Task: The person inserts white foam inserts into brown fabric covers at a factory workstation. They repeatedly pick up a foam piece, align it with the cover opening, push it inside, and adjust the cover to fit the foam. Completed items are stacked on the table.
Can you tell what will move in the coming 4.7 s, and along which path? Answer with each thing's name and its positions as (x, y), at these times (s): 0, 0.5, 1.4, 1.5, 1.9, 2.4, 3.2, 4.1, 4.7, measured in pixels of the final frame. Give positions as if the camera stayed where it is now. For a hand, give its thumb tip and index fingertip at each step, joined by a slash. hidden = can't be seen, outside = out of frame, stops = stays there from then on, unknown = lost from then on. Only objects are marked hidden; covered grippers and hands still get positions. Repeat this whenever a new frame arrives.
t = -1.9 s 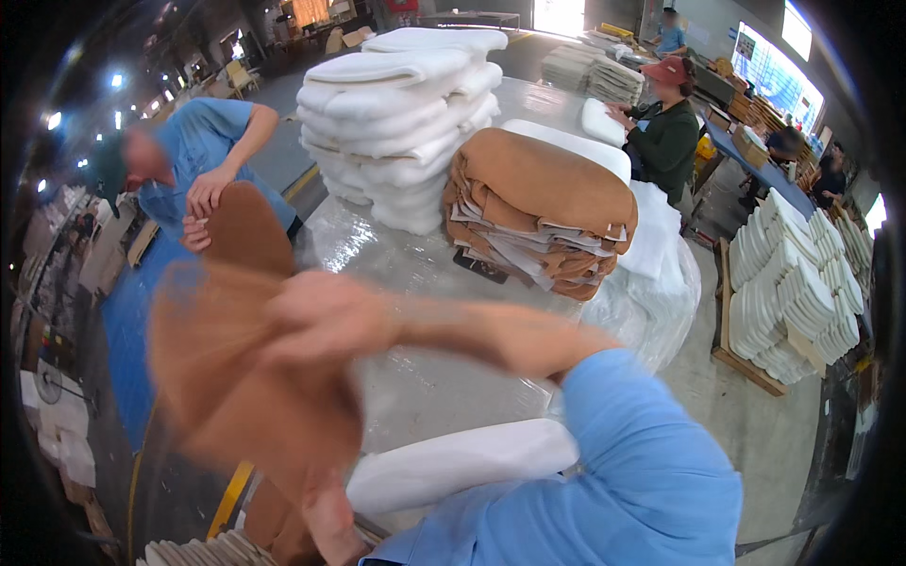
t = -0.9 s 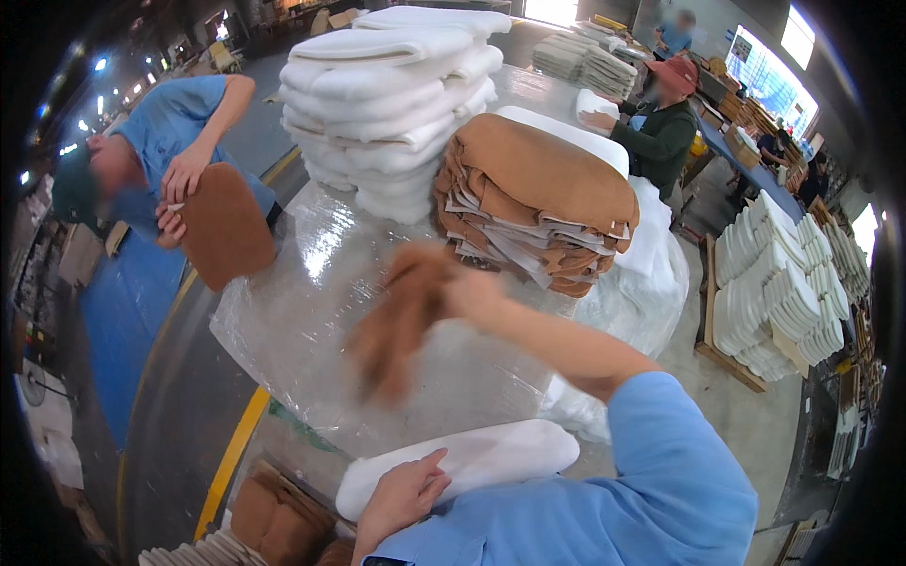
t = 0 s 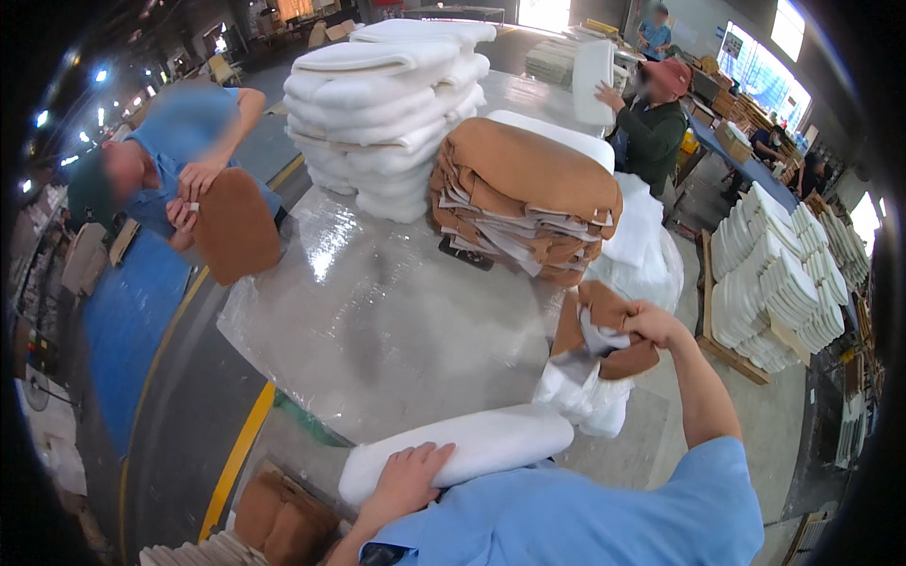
brown fabric cover: (602, 333) (577, 317) (412, 333) (372, 338) (381, 357) (423, 388) (531, 432) (437, 461) (411, 448)
white foam insert: (457, 449) (467, 443) (471, 471) stops
left hand: (433, 488)/(448, 445) (433, 479)/(443, 445) (367, 320)/(372, 285) (353, 331)/(357, 310) (322, 373)/(334, 350) (376, 440)/(383, 372) (437, 456)/(456, 433) (402, 508)/(408, 485) (352, 495)/(365, 487)
right hand: (617, 329)/(612, 326) (583, 281)/(578, 263) (475, 426)/(453, 386) (473, 445)/(447, 424) (434, 336)/(420, 307) (445, 295)/(427, 297) (389, 370)/(386, 365) (384, 501)/(392, 500) (342, 480)/(350, 474)

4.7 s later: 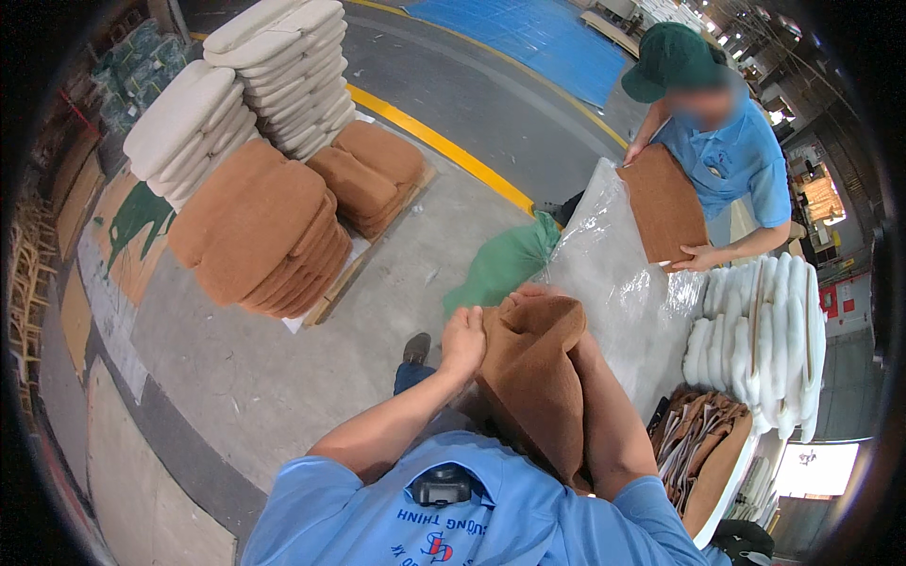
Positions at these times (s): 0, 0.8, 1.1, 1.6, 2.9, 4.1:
brown fabric cover: (535, 382) (518, 406) (529, 408) (560, 386) (569, 458) (567, 455)
left hand: (474, 304)/(475, 317) (460, 338)/(477, 307) (473, 334)/(490, 321) (481, 339)/(500, 329) (597, 410)/(600, 421) (589, 477)/(542, 462)
right hand: (505, 302)/(506, 309) (596, 355)/(581, 350) (592, 485)/(596, 467) (601, 490)/(607, 498) (519, 521)/(529, 523) (527, 519)/(529, 529)

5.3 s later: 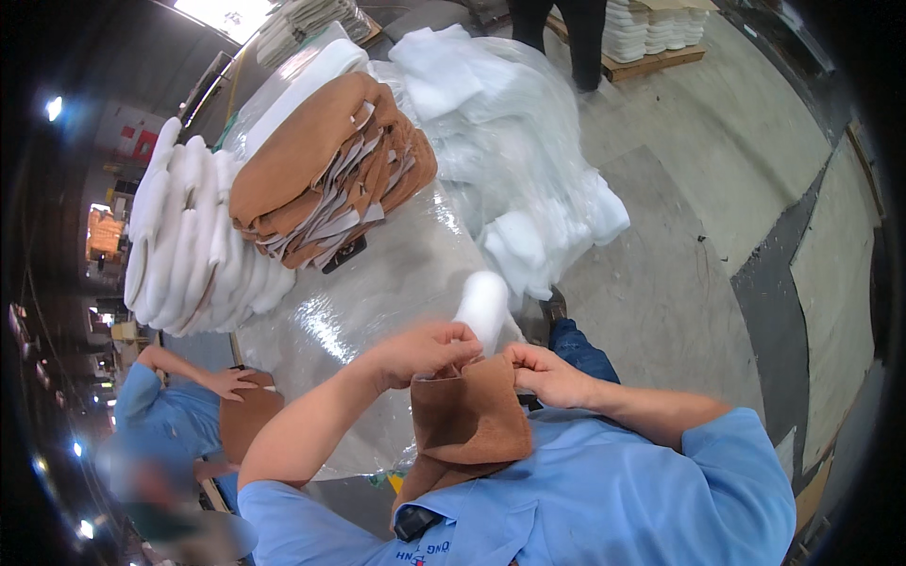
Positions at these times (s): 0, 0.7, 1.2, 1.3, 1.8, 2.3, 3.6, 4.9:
brown fabric cover: (464, 427) (461, 427) (452, 420) (454, 413) (447, 371) (470, 359) (495, 361) (510, 370)
left hand: (480, 347)/(477, 361) (487, 369)/(480, 366) (495, 376)/(482, 387) (487, 370)/(471, 364) (482, 306)/(483, 294) (501, 301)/(500, 306) (536, 302)/(526, 320) (531, 299)/(525, 314)
right hand: (498, 379)/(496, 378) (502, 371)/(508, 369) (497, 374)/(500, 375) (502, 371)/(506, 370) (486, 306)/(476, 300) (505, 295)/(501, 300) (537, 292)/(518, 306) (527, 300)/(520, 318)

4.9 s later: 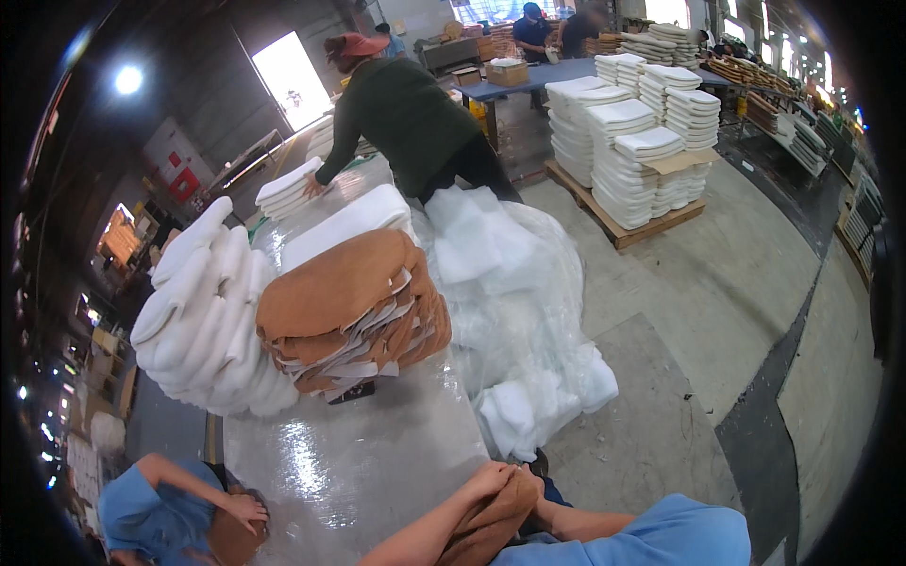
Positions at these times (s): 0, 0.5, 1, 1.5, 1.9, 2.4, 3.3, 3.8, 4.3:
brown fabric cover: (491, 519) (484, 551) (491, 547) (488, 551) (511, 533) (468, 537) (468, 500) (476, 495) (492, 500)
left hand: (522, 462)/(514, 474) (480, 500)/(477, 507) (469, 495)/(466, 503) (448, 527)/(445, 530) (384, 556)/(388, 557) (457, 557)/(445, 547) (461, 486)/(469, 483) (459, 458)/(472, 454) (468, 456)/(480, 465)
right hand: (517, 461)/(507, 475) (532, 465)/(515, 480) (532, 470)/(519, 488) (541, 465)/(536, 483) (541, 442)/(552, 452) (426, 536)/(431, 523) (492, 481)/(482, 484) (503, 444)/(495, 445) (511, 431)/(495, 437)

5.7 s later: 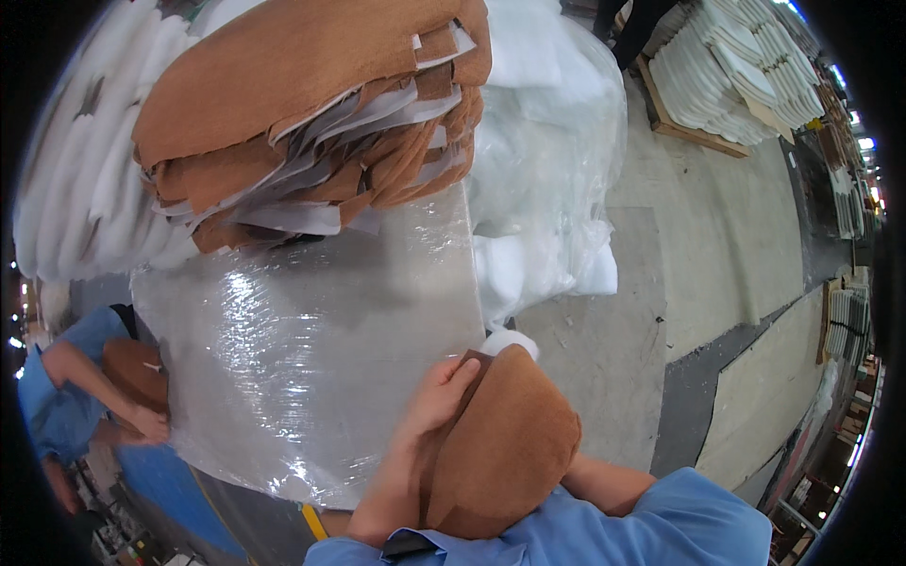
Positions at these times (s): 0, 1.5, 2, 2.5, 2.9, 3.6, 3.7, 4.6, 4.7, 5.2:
brown fabric cover: (498, 441) (381, 516) (405, 521) (487, 468) (507, 461) (539, 473) stops
left hand: (472, 359)/(487, 369) (484, 351)/(496, 360) (469, 345)/(469, 346) (485, 380)/(480, 379) (491, 393)/(488, 396) (536, 437)/(525, 441) (534, 431)/(524, 435) (535, 443)/(530, 436) (535, 444)/(531, 437) (534, 451)/(531, 445)
right hand: (539, 376)/(508, 381) (410, 166)/(419, 157) (380, 209)/(392, 212) (539, 353)/(529, 357) (523, 374)/(508, 376) (550, 400)/(543, 398) (551, 401)/(542, 398) (561, 410)/(561, 409) (559, 403)/(556, 408) (558, 424)/(557, 432)

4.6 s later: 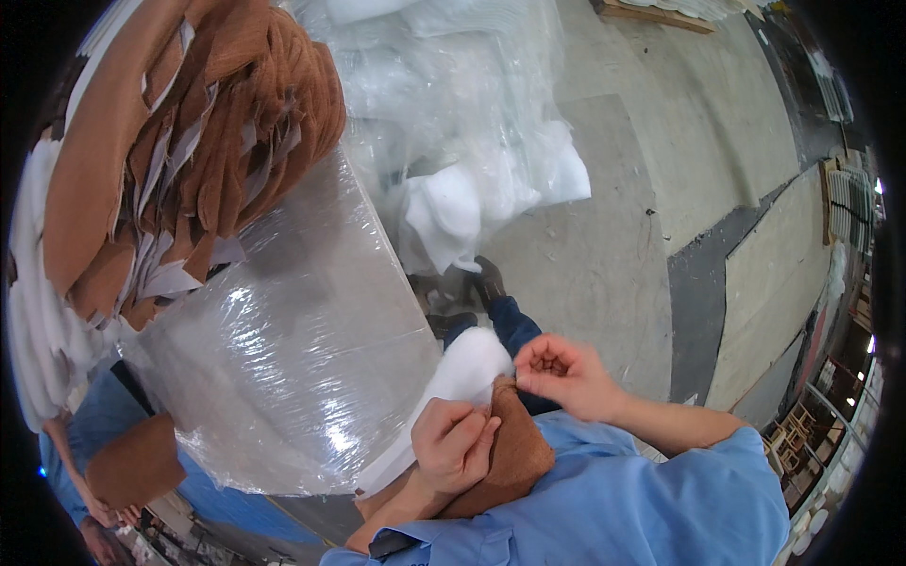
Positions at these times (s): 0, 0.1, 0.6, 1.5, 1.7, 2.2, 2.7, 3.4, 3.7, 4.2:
brown fabric cover: (503, 456) (503, 455) (505, 458) (499, 456) (496, 458) (502, 462) (490, 457) (484, 452) (492, 446) (502, 457)
left hand: (495, 420)/(486, 415) (496, 420)/(487, 416) (497, 428)/(489, 425) (482, 412)/(475, 402) (474, 406)/(477, 384) (470, 419)/(495, 398) (456, 412)/(479, 395) (442, 400)/(442, 383) (453, 386)/(450, 382) (471, 406)/(470, 401)
right hand: (522, 377)/(522, 374) (519, 367)/(519, 372) (521, 392)/(523, 400) (515, 381)/(510, 375) (513, 392)/(509, 388) (518, 414)/(518, 404) (508, 401)/(497, 400) (515, 394)/(509, 386) (509, 382)/(501, 374) (514, 401)/(514, 393)

